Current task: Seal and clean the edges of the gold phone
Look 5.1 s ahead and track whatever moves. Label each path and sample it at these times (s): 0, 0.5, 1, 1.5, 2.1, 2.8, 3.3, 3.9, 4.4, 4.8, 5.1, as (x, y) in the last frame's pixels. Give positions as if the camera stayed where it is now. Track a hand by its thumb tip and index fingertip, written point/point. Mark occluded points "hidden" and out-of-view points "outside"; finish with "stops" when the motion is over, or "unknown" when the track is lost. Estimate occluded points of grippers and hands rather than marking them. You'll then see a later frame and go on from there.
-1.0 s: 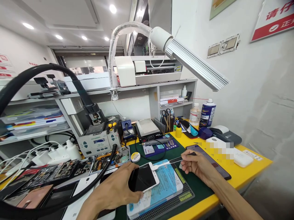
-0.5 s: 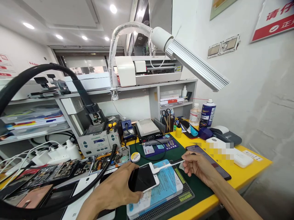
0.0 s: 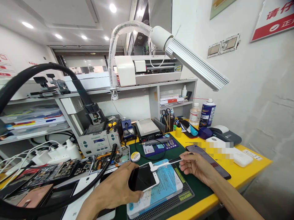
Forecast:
white and black toothbrush: (172, 162) (173, 163) (174, 162) (173, 160) (174, 163) (170, 164) stops
right hand: (179, 156)/(182, 158) (180, 157)/(181, 157) (180, 156)/(183, 157) (180, 155)/(183, 157) (180, 156)/(185, 158) (179, 159)/(184, 166) (181, 166)/(184, 172) (178, 164)/(182, 169) (177, 162)/(180, 168) (177, 164)/(181, 170) (178, 165)/(180, 169)

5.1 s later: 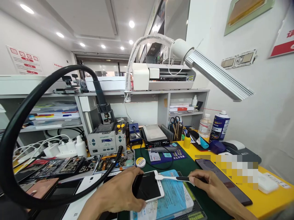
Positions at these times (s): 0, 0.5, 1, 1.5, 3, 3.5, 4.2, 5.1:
white-front smartphone: (147, 188) (147, 186) (147, 187) (146, 187) (147, 188) (146, 188) (140, 189) (139, 191)
white and black toothbrush: (179, 178) (177, 176) (178, 181) (178, 178) (180, 181) (176, 173) (182, 171) (175, 190)
left hand: (141, 205)/(143, 175) (143, 203)/(143, 173) (144, 203)/(143, 173) (142, 205)/(143, 173) (143, 209)/(144, 174) (143, 207)/(143, 172) (125, 216)/(129, 174) (115, 214)/(123, 175)
right hand: (187, 177)/(190, 183) (188, 177)/(191, 184) (188, 179)/(190, 185) (187, 177)/(189, 182) (191, 178)/(191, 186) (187, 175)/(186, 181) (190, 175)/(189, 180) (190, 185)/(188, 190)

